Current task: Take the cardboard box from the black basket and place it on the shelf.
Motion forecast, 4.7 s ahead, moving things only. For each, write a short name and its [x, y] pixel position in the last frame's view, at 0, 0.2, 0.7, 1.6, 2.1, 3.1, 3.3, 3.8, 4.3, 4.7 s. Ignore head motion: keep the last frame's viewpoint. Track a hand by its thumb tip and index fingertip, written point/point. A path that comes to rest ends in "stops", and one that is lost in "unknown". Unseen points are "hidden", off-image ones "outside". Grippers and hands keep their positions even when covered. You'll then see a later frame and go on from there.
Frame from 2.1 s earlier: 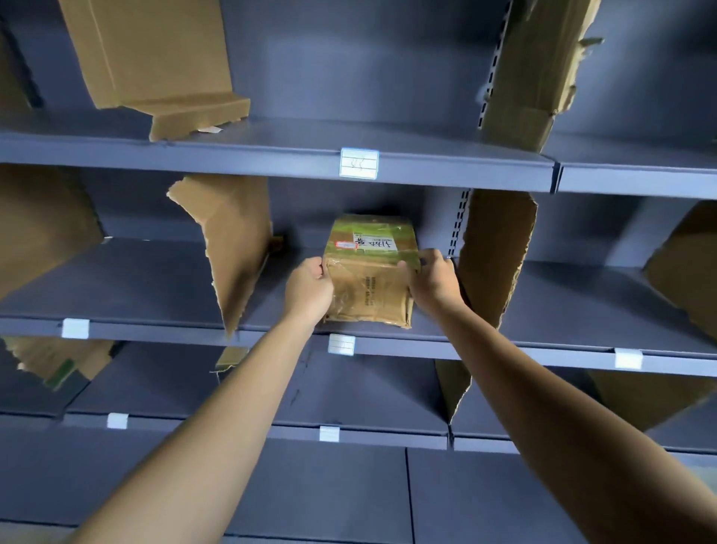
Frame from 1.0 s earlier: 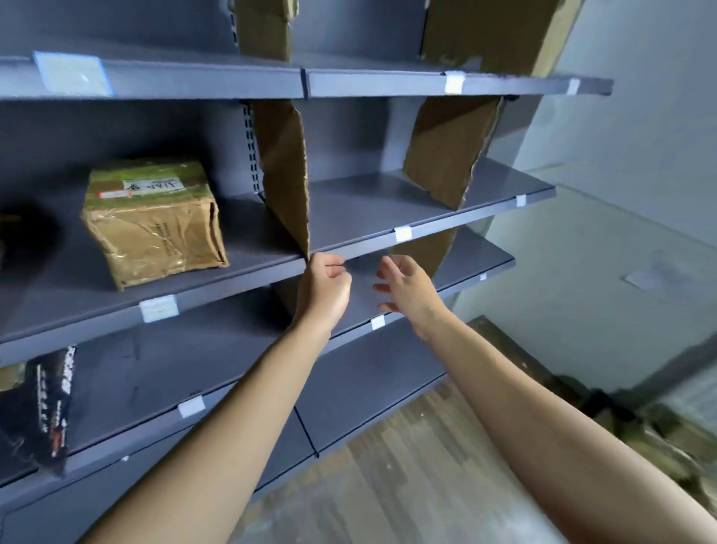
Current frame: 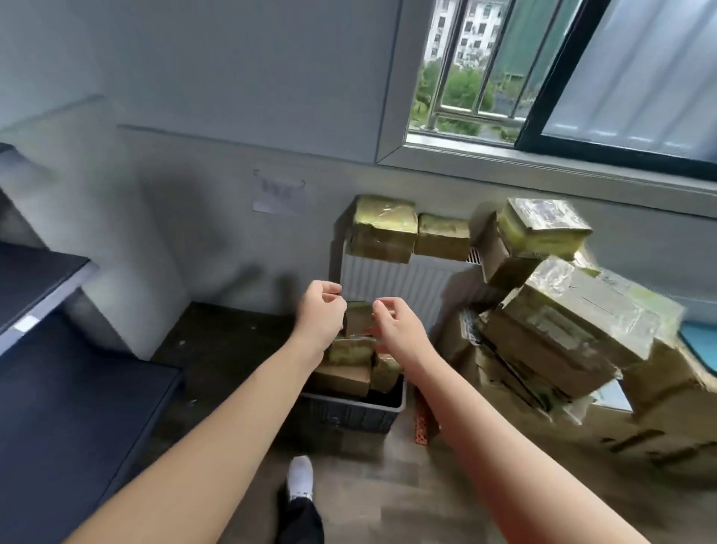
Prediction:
small square cardboard box with shipping label: [358, 319] [358, 319] [358, 319] [360, 328] [353, 325] [342, 311] [327, 308] [289, 261] [182, 224] outside
left hand: [333, 300]/[339, 287] [341, 274]/[344, 266] [342, 295]/[340, 291] [346, 307]/[347, 324] [338, 321]/[340, 314] [328, 307]/[308, 309] [330, 309]/[316, 306] [289, 266]/[271, 267] [195, 236]/[162, 236] outside
right hand: [372, 299]/[371, 302] [376, 277]/[375, 281] [378, 291]/[381, 296] [384, 304]/[377, 324] [371, 305]/[365, 313] [353, 305]/[358, 305] [342, 306]/[348, 309] [301, 255]/[308, 258] [202, 220]/[196, 200] [6, 311]/outside

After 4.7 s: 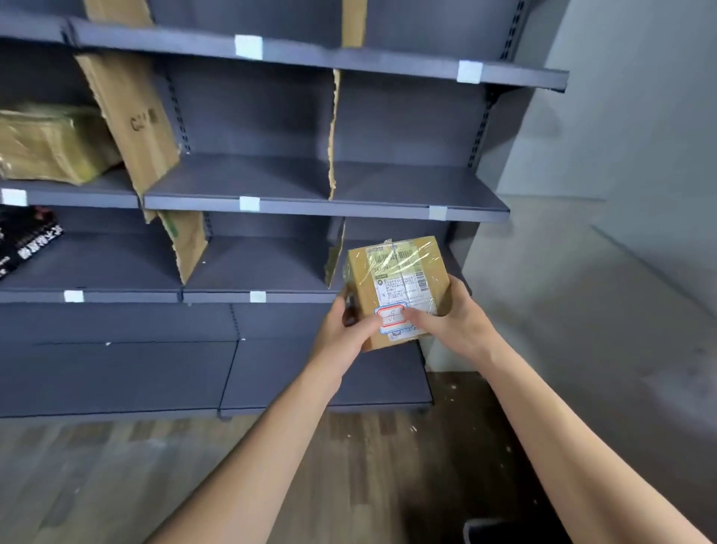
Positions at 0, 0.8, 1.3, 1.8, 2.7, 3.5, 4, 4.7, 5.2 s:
small square cardboard box with shipping label: [399, 292] outside outside outside outside outside outside hidden hidden
left hand: [389, 316]/[374, 286] outside outside outside outside outside outside outside outside
right hand: [404, 311]/[430, 277] outside/[23, 229] outside outside outside outside outside outside outside/[26, 509]

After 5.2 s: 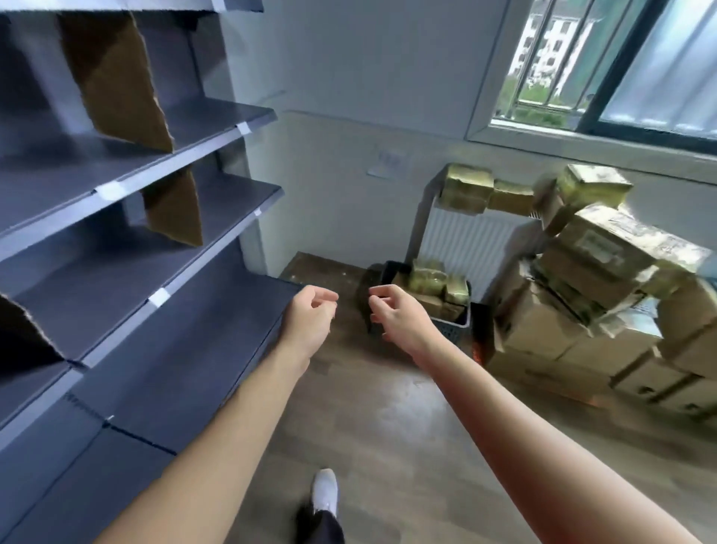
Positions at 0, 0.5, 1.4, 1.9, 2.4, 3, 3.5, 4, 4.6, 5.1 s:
crumpled cardboard box wrapped in yellow tape: [427, 278] [427, 278] [427, 278] [428, 277] [424, 284] [424, 274] [424, 274] [426, 275] [425, 274] [417, 267]
left hand: [326, 305]/[339, 298] [421, 223]/[429, 220] [438, 226]/[441, 226] [424, 262]/[412, 263] [414, 272]/[410, 270] [413, 255]/[415, 261] [415, 269]/[418, 268] [414, 259]/[416, 264] [411, 247]/[411, 252] [407, 235]/[407, 240]
right hand: [370, 296]/[366, 293] [458, 224]/[456, 226] [463, 234]/[462, 238] [441, 265]/[448, 268] [438, 263]/[447, 267] [449, 252]/[441, 259] [443, 262]/[441, 261] [444, 267]/[443, 266] [438, 260]/[446, 262] [427, 246]/[430, 247]

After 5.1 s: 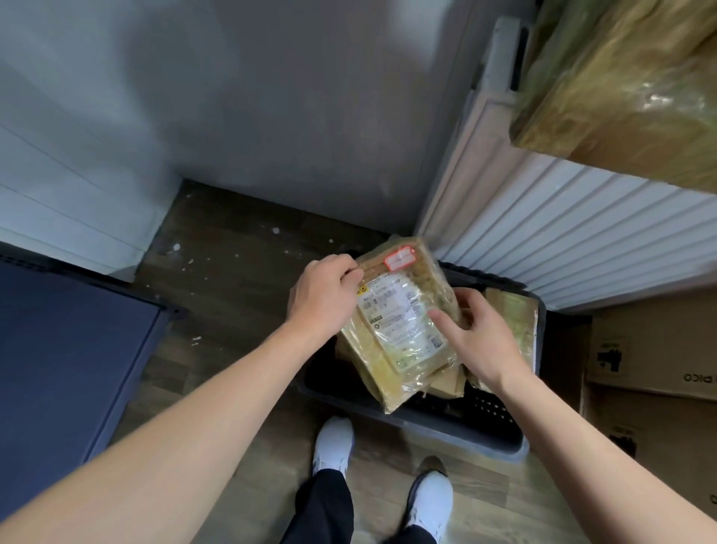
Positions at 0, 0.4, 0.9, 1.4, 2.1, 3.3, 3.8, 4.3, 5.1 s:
crumpled cardboard box wrapped in yellow tape: [401, 321] [307, 356] hidden hidden hidden hidden hidden hidden hidden
left hand: [355, 265]/[359, 277] [185, 247]/[184, 285] unknown
right hand: [428, 310]/[442, 292] [276, 257]/[317, 174] unknown

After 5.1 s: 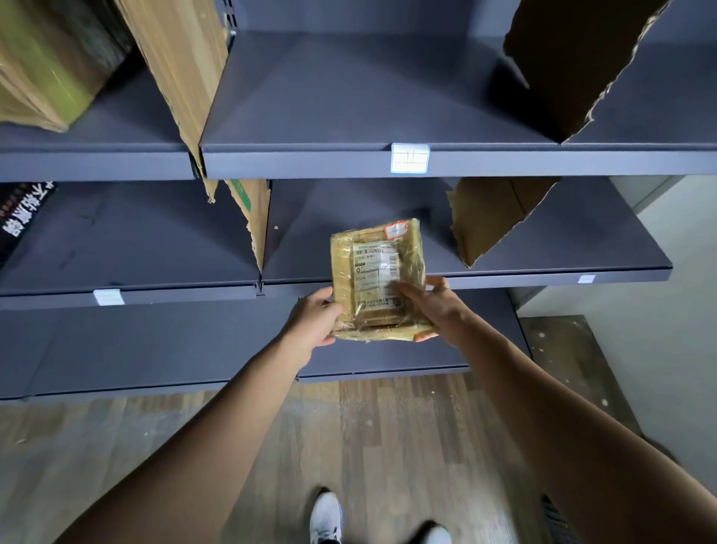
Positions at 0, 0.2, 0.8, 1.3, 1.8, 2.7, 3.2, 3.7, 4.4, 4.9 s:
crumpled cardboard box wrapped in yellow tape: [379, 280] [368, 259] [365, 220] [362, 215] stops
left hand: [340, 306]/[343, 285] [337, 300]/[341, 297] [330, 257]/[333, 251] [362, 260]/[364, 237] [644, 318]/[640, 284] outside outside outside outside outside
right hand: [389, 280]/[414, 282] [395, 276]/[411, 265] [399, 250]/[397, 236] [422, 276]/[437, 250] outside outside outside outside outside outside

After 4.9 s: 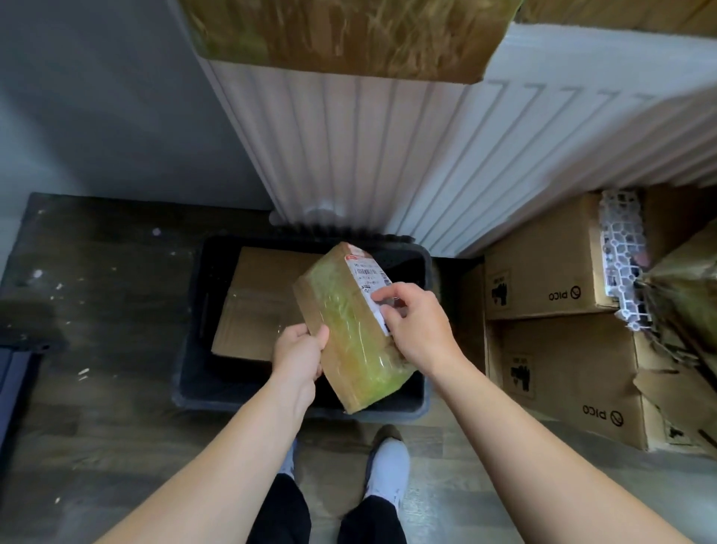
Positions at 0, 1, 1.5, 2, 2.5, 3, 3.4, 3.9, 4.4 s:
long narrow taped cardboard box with white label: [355, 325] [352, 312] [357, 324] [222, 332] hidden hidden hidden hidden hidden
left hand: [324, 329]/[323, 324] [342, 304]/[303, 283] [330, 314]/[313, 282] [15, 337]/[63, 283] unknown
right hand: [382, 304]/[369, 297] [366, 312]/[351, 308] [308, 259]/[334, 229] outside unknown

